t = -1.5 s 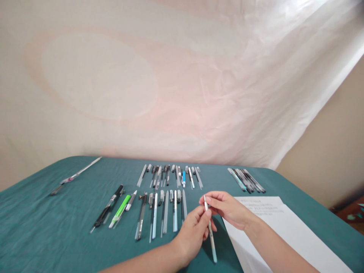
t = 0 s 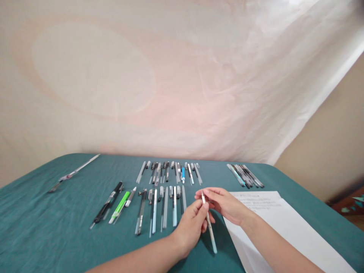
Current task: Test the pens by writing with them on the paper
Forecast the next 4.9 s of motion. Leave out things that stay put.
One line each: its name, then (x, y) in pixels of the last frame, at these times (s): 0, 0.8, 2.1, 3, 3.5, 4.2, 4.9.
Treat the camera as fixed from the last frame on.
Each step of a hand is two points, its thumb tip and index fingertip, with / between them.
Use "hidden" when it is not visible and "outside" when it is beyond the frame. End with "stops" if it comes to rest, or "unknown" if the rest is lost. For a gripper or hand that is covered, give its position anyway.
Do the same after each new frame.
white and light blue pen: (209, 223) (209, 222) (259, 210) (283, 207) stops
left hand: (208, 202)/(213, 211) (207, 202)/(213, 212) (235, 245)/(241, 241) outside/(244, 243) stops
right hand: (205, 191)/(199, 197) (205, 192)/(198, 198) (246, 207)/(236, 200) (266, 206)/(268, 212) stops

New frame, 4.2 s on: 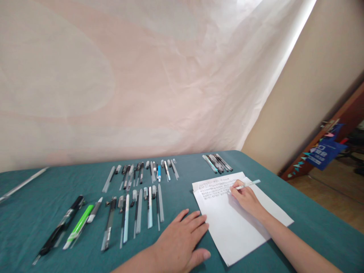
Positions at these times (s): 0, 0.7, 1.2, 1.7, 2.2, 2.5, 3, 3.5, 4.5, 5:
white and light blue pen: (244, 186) (244, 186) (244, 185) (245, 185) (237, 183) (195, 173) (180, 166) (198, 201) (195, 223) (193, 222)
clear pen cap: (174, 161) (174, 161) (174, 161) (174, 161) (174, 161) (174, 161) (174, 161) (179, 195) (166, 192) (171, 196)
left hand: (210, 259)/(214, 228) (210, 260)/(215, 227) (211, 259)/(214, 228) (210, 258)/(215, 228) (203, 244)/(208, 228) (187, 225)/(198, 222) (188, 225)/(194, 220) (177, 202)/(179, 200) (169, 190)/(168, 187) (172, 195)/(173, 191)
right hand: (232, 189)/(235, 194) (233, 189)/(235, 193) (234, 189)/(236, 193) (234, 188)/(236, 193) (226, 179)/(221, 181) (186, 171)/(185, 168) (177, 167)/(174, 163) (188, 201)/(182, 192) (189, 216)/(181, 213) (186, 214)/(178, 212)

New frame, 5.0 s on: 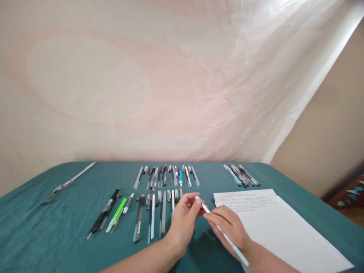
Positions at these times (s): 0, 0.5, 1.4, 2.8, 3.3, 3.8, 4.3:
white and light blue pen: (222, 231) (221, 233) (210, 189) (223, 175) stops
translucent grey pen barrel: (196, 177) (196, 177) (196, 177) (196, 177) (199, 174) (204, 175) (199, 201)
clear pen cap: (199, 200) (198, 202) (198, 180) (220, 167) stops
thin black ink refill: hidden hidden hidden hidden (197, 173) (200, 171) (188, 195)
left hand: (200, 200)/(199, 196) (199, 202)/(198, 198) (190, 193)/(184, 184) (199, 218)/(209, 211) (198, 220)/(209, 213) (201, 212)/(205, 203) (197, 197)/(198, 198)
right hand: (213, 221)/(205, 217) (210, 222)/(201, 215) (220, 200)/(219, 204) (197, 178)/(200, 171) (202, 178)/(203, 175) (204, 180)/(203, 181) (196, 209)/(199, 214)

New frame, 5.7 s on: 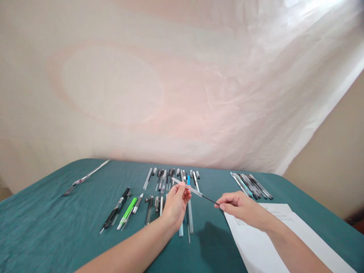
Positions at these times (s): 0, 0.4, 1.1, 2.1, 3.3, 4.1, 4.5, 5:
translucent grey pen barrel: (187, 187) (200, 198) (205, 205) (197, 199) stops
small black pen end plug: (199, 179) (199, 179) (199, 179) (219, 204) (216, 203) (216, 203) stops
left hand: (185, 184)/(186, 186) (196, 196)/(198, 198) (201, 202)/(202, 202) (195, 198)/(195, 198) (195, 199)/(196, 199) (196, 199)/(197, 200) (195, 199)/(197, 200) (196, 198)/(197, 203)
right hand: (219, 207)/(216, 211) (225, 185)/(217, 190) (201, 180)/(199, 179) (222, 207)/(221, 205) (219, 205)/(216, 205) (220, 208)/(217, 206) stops

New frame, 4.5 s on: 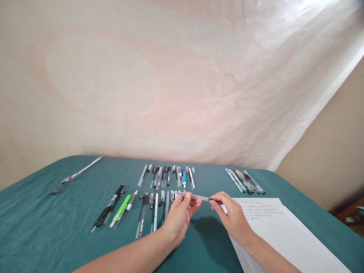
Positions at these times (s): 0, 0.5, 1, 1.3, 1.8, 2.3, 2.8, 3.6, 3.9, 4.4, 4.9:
translucent grey pen barrel: (192, 196) (191, 196) (191, 197) (191, 198) (193, 198) (193, 198) (194, 199) (194, 199) (195, 198) (198, 197) (231, 224)
small black pen end plug: (210, 199) (209, 202) (209, 203) (209, 204) (212, 205) (211, 204) (212, 204) (212, 204) (219, 211) (232, 226) (251, 246)
left hand: (190, 195)/(192, 196) (191, 195)/(192, 199) (190, 194)/(191, 200) (191, 194)/(190, 200) (193, 194)/(194, 199) (193, 195)/(194, 200) (193, 196)/(194, 200) (194, 196)/(195, 200) (196, 196)/(197, 199) (198, 196)/(200, 197) (227, 210)/(229, 225)
right hand: (214, 204)/(211, 203) (214, 206)/(209, 202) (215, 209)/(209, 204) (215, 209)/(209, 206) (215, 204)/(213, 217) (214, 205)/(213, 215) (215, 203)/(214, 213) (214, 202)/(213, 213) (215, 202)/(214, 212) (218, 199)/(218, 216) (220, 211)/(208, 202)

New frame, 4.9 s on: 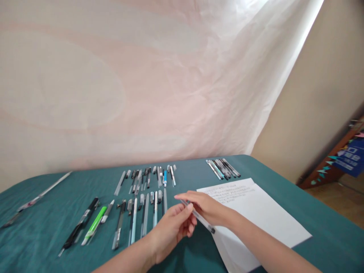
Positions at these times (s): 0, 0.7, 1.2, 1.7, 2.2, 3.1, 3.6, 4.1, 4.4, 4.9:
translucent grey pen barrel: (197, 215) (250, 187) (256, 193) (254, 192) (254, 193) (255, 193) (254, 192) (257, 192) (248, 198) (180, 169)
small black pen end plug: (213, 231) (267, 183) (273, 196) (268, 187) (268, 188) (270, 188) (269, 189) (273, 188) (263, 209) hidden
left hand: (192, 204)/(194, 217) (223, 272)/(229, 241) (220, 270)/(225, 237) (220, 268)/(223, 237) (221, 268)/(224, 237) (221, 267)/(224, 237) (221, 268)/(223, 238) (219, 267)/(222, 238) (200, 232)/(204, 226) (190, 212)/(190, 214)
right hand: (190, 205)/(178, 199) (233, 188)/(228, 193) (241, 191)/(239, 192) (241, 192)/(244, 199) (242, 193)/(244, 199) (242, 193)/(244, 200) (243, 193)/(245, 199) (245, 192)/(246, 199) (234, 191)/(229, 191) (176, 172)/(174, 167)

